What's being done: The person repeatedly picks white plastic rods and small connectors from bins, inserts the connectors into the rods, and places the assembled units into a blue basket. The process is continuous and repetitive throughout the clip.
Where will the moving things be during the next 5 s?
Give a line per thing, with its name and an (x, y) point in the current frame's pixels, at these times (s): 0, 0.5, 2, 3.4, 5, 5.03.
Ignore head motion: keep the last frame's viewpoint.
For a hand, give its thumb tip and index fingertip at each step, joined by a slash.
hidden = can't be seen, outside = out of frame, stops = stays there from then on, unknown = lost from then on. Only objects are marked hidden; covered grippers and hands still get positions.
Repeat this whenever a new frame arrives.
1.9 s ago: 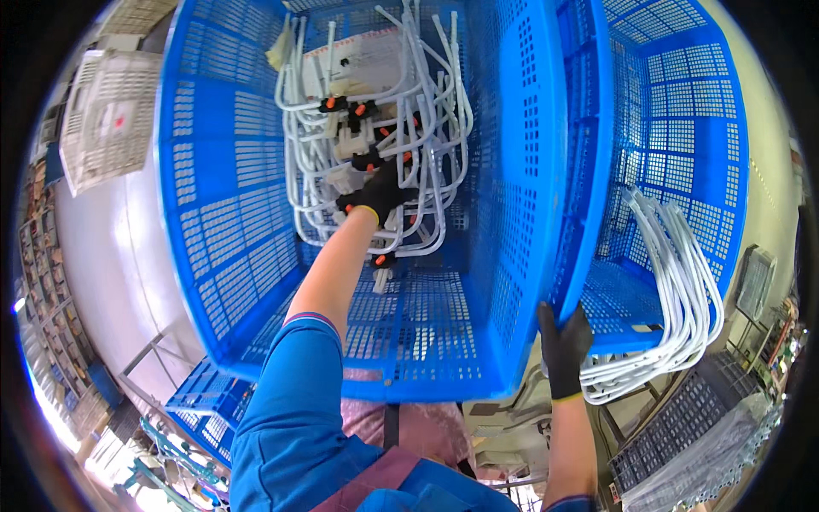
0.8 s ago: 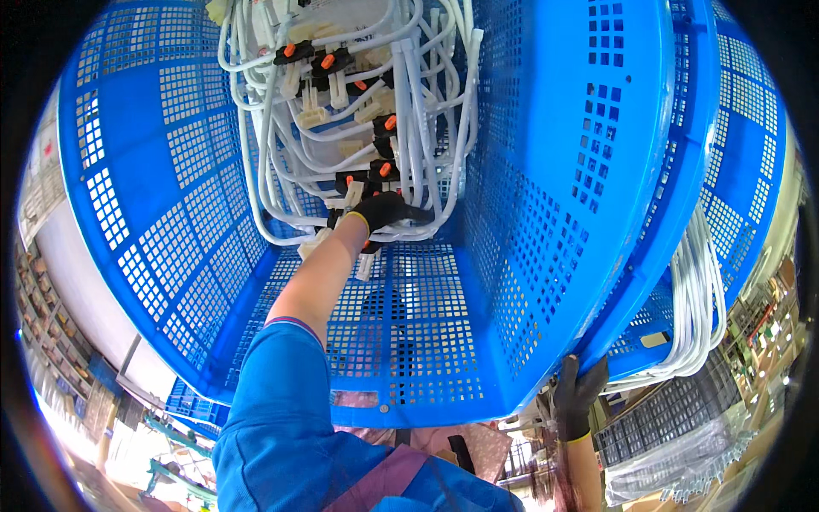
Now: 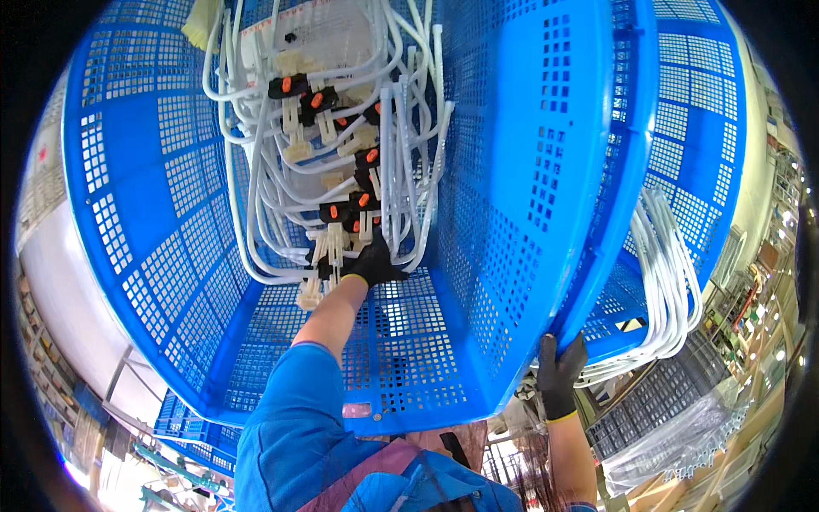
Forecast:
white tube frame with black and orange connectors: (386, 218) (309, 284) outside (396, 499) outside outside
white U-shaped tube with end brackets: hidden hidden hidden (623, 328) outside outside
left hand: (404, 279)/(383, 229) (338, 350)/(331, 274) outside outside outside outside
right hand: (542, 338)/(563, 322) (520, 328)/(565, 308) outside (634, 324)/(634, 325) outside outside

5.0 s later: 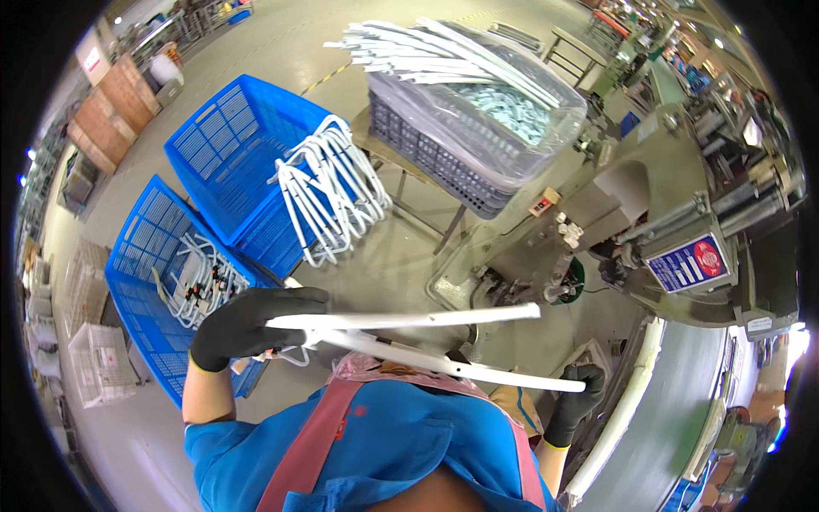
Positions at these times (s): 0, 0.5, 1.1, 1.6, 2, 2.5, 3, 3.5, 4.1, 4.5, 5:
white tube frame with black and orange connectors: (390, 320) (500, 300) (521, 282) (494, 278) (498, 277) (509, 282) (531, 321) (547, 325) (541, 269) (544, 269) (533, 275)
white U-shaped tube with end brackets: (454, 369) (492, 331) (477, 299) (472, 293) (474, 286) (490, 301) (520, 358) (526, 363) (526, 315) (529, 318) (523, 320)
round white plastic disc: hidden hidden hidden hidden hidden hidden (569, 273) (570, 287) (570, 287) (570, 287) (560, 291)
left hand: (297, 343)/(310, 308) (468, 284)/(487, 280) (503, 124)/(499, 122) (525, 125)/(523, 125) (538, 128)/(545, 132) (544, 118)/(545, 114) (568, 282)/(568, 267) (550, 285)/(566, 258) (511, 240)/(506, 236) (517, 234)/(508, 232) (503, 241)/(497, 238)
right hand: (565, 364)/(572, 378) (546, 362)/(551, 356) (502, 344)/(509, 336) (494, 338)/(500, 326) (493, 332)/(498, 323) (514, 342)/(518, 329) (556, 373)/(550, 357) (574, 366)/(569, 355) (589, 328)/(582, 314) (590, 326)/(584, 316) (581, 333)/(575, 325)

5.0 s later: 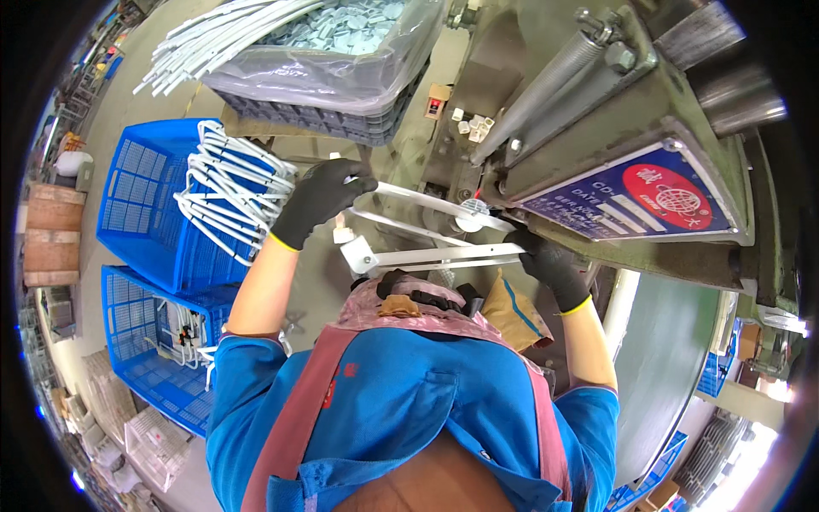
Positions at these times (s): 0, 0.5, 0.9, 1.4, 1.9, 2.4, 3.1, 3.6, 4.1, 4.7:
white tube frame with black and orange connectors: (433, 205) (445, 207) (433, 206) (431, 205) (440, 207) (439, 209) (458, 213) (439, 212) (456, 214) (460, 213)
white U-shaped tube with end brackets: (448, 255) (477, 253) (473, 206) (472, 202) (480, 213) (475, 214) (475, 221) (483, 227) (490, 228) (495, 226)
round white plastic disc: hidden hidden hidden hidden hidden hidden (467, 203) (468, 211) (477, 213) (478, 215)
left hand: (372, 185)/(368, 183) (367, 186)/(369, 184) (363, 188)/(366, 184) (363, 189)/(368, 181) (368, 186)/(367, 176) (428, 318)/(450, 282) (476, 229)/(467, 177) (452, 217)/(452, 165) (442, 220)/(451, 169) (429, 208)/(454, 165)
right hand: (527, 248)/(516, 240) (547, 288)/(547, 273) (509, 239)/(510, 216) (507, 237)/(506, 209) (494, 275)/(500, 233) (488, 271)/(495, 231) (486, 264)/(491, 223) (509, 263)/(516, 246) (521, 269)/(530, 267) (523, 266)/(532, 263)

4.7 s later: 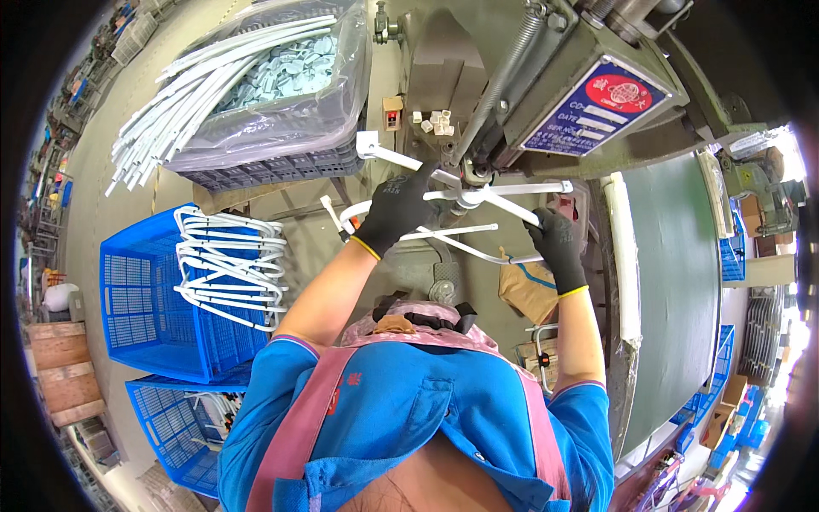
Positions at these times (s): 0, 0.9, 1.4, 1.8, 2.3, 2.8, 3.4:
white tube frame with black and orange connectors: (454, 200) (404, 252) (399, 248) (394, 235) (397, 245) (381, 261) (363, 249)
white U-shaped tube with end brackets: (489, 200) (410, 269) (403, 265) (395, 251) (399, 261) (402, 265) (344, 254)
round white plastic disc: (471, 196) (376, 283) (365, 277) (360, 254) (377, 259) (385, 261) (358, 248)
long white rod: hidden hidden hidden hidden hidden (237, 90) (279, 170)
left hand: (427, 206)/(434, 160) (365, 308)/(336, 290) (348, 307)/(326, 282) (334, 285)/(313, 256) (333, 282)/(324, 244) (226, 117)/(222, 120) (305, 234)/(317, 216)
right hand: (526, 224)/(532, 219) (479, 184)/(477, 179) (473, 184)/(470, 183) (481, 177)/(474, 194) (489, 196)/(476, 198) (492, 196)/(481, 200) (400, 257)/(391, 233)

